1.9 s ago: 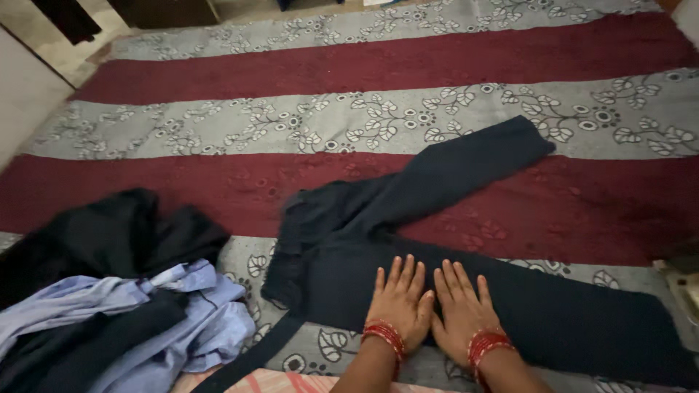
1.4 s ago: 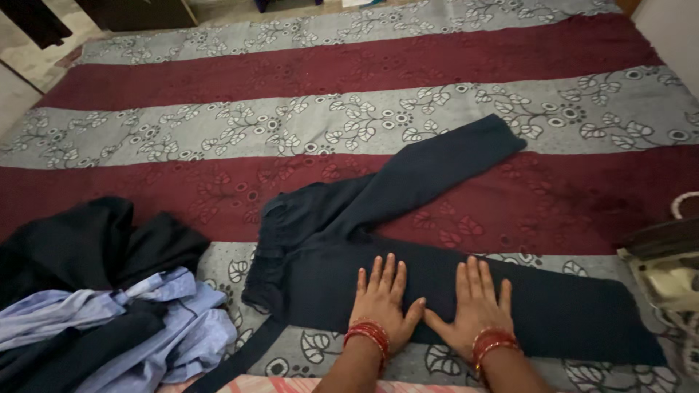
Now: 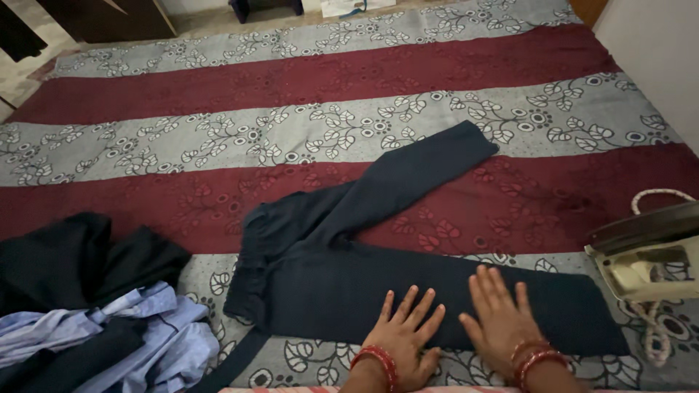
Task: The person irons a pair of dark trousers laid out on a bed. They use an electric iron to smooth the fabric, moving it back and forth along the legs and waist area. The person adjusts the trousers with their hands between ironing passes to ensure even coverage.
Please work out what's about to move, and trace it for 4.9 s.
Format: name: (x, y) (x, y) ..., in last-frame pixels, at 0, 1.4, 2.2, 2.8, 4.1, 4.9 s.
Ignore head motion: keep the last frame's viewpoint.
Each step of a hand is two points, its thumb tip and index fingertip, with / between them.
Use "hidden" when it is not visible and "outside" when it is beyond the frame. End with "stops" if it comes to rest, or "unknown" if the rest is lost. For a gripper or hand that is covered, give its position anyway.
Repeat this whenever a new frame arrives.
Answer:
left hand: (437, 356)/(440, 307) (479, 306)/(469, 266) (479, 318)/(462, 269) (477, 317)/(460, 267) (644, 355)/(624, 281) (665, 326)/(623, 260)
right hand: (464, 317)/(476, 277) (485, 306)/(497, 270) (516, 295)/(577, 277) (501, 298)/(541, 269) (651, 314)/outside (670, 289)/outside

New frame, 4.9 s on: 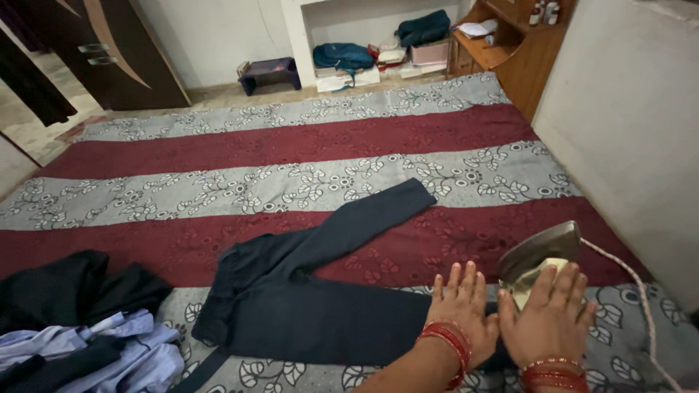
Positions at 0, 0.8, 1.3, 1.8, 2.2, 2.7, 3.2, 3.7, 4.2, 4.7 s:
cream and steel electric iron: (538, 264) (538, 264) (546, 272) (526, 267) (503, 267) (488, 284) (459, 322) (465, 327) (469, 329) (471, 330)
left hand: (495, 318)/(477, 273) (503, 311)/(492, 265) (513, 314)/(503, 269) (489, 319)/(478, 277) (467, 329)/(453, 288) (465, 346)/(444, 304) (437, 350)/(414, 313) (435, 339)/(417, 303) (427, 339)/(417, 304) (421, 337)/(413, 304)
right hand: (504, 293)/(556, 264) (531, 298)/(563, 266) (535, 300)/(567, 286) (535, 297)/(548, 288) (525, 295)/(530, 274) (505, 303)/(503, 260) (452, 309)/(454, 282) (449, 292)/(470, 297) (454, 295)/(479, 303) (458, 298)/(483, 308)

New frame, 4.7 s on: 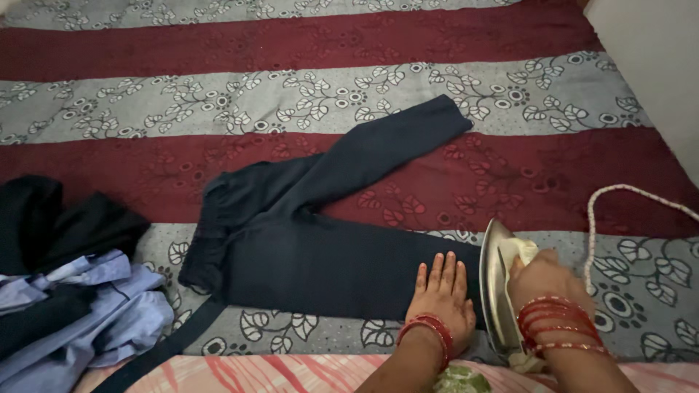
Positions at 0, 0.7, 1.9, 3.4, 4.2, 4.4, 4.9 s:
cream and steel electric iron: (510, 284) (501, 286) (470, 280) (442, 280) (426, 275) (419, 277) (406, 278)
left hand: (469, 302)/(457, 261) (466, 301)/(454, 261) (423, 298)/(419, 260) (404, 286)/(395, 249) (393, 282)/(385, 245) (388, 279)/(380, 242) (379, 273)/(369, 241)
right hand: (519, 259)/(546, 270) (504, 253)/(532, 258) (468, 247)/(493, 252) (441, 250)/(469, 253) (422, 242)/(447, 245) (417, 247)/(444, 246) (401, 246)/(428, 247)

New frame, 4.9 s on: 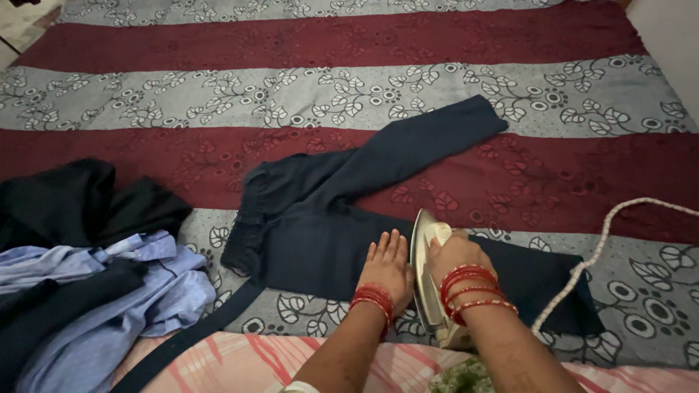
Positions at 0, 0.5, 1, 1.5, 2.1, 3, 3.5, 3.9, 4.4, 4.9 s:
cream and steel electric iron: (437, 272) (428, 275) (416, 277) (407, 279) (400, 279) (385, 276) (383, 281) (380, 282) (374, 274) (370, 269)
left hand: (409, 267)/(400, 236) (403, 264)/(391, 237) (386, 266)/(375, 241) (384, 261)/(378, 249) (381, 269)/(368, 242) (368, 262)/(346, 234) (367, 262)/(347, 233) (364, 260)/(343, 232) (359, 262)/(339, 233) (351, 257)/(332, 229)
right hand: (434, 241)/(459, 244) (424, 248)/(449, 250) (410, 246)/(434, 249) (402, 248)/(426, 249) (392, 247)/(416, 250) (379, 246)/(402, 246) (375, 254)/(398, 253) (371, 256)/(394, 253) (364, 245)/(386, 245) (361, 240)/(384, 239)

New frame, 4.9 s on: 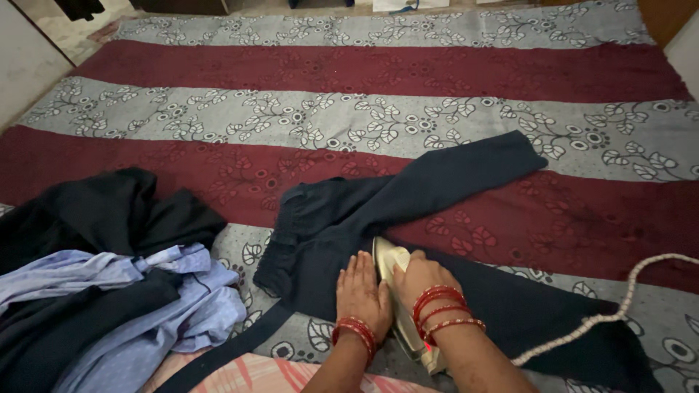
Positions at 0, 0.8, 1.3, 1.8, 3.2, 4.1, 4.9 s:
cream and steel electric iron: (404, 298) (391, 307) (375, 302) (355, 289) (345, 293) (332, 289) (325, 295)
left hand: (383, 283)/(364, 253) (367, 279)/(352, 252) (350, 277)/(335, 254) (338, 275)/(324, 252) (316, 274)/(307, 254) (302, 275)/(295, 253) (289, 279)/(286, 257)
right hand: (396, 267)/(419, 267) (378, 286)/(400, 283) (364, 277)/(386, 271) (347, 267)/(367, 263) (334, 271)/(355, 267) (318, 267)/(340, 262) (309, 273)/(330, 268)

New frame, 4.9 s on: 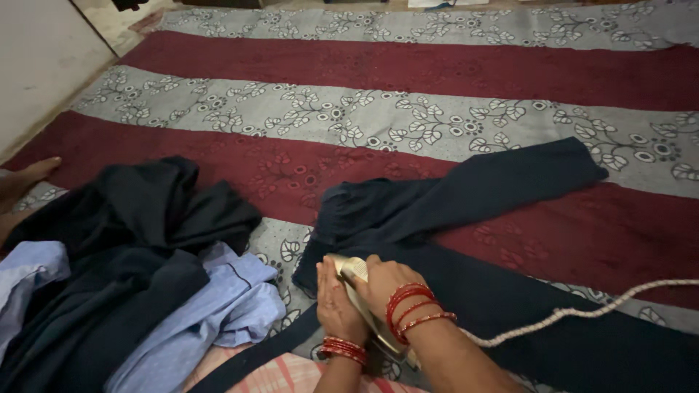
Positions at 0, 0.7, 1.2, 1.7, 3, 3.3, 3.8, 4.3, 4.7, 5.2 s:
cream and steel electric iron: (370, 302) (375, 314) (385, 312) (400, 307) (434, 303) (440, 306) (453, 309) (477, 319) (502, 316) (536, 332)
left hand: (333, 282)/(328, 258) (328, 283)/(328, 259) (346, 283)/(343, 261) (375, 284)/(366, 255) (403, 287)/(390, 259) (401, 286)/(389, 257) (426, 311)/(417, 274) (438, 310)/(419, 271) (457, 316)/(440, 274) (459, 316)/(443, 275)
right hand: (355, 278)/(376, 273) (366, 298)/(385, 292) (381, 295)/(399, 291) (399, 284)/(417, 285) (438, 275)/(454, 278) (443, 282)/(462, 286) (458, 283)/(476, 288) (480, 298)/(500, 306) (515, 291)/(525, 297) (555, 302)/(562, 313)

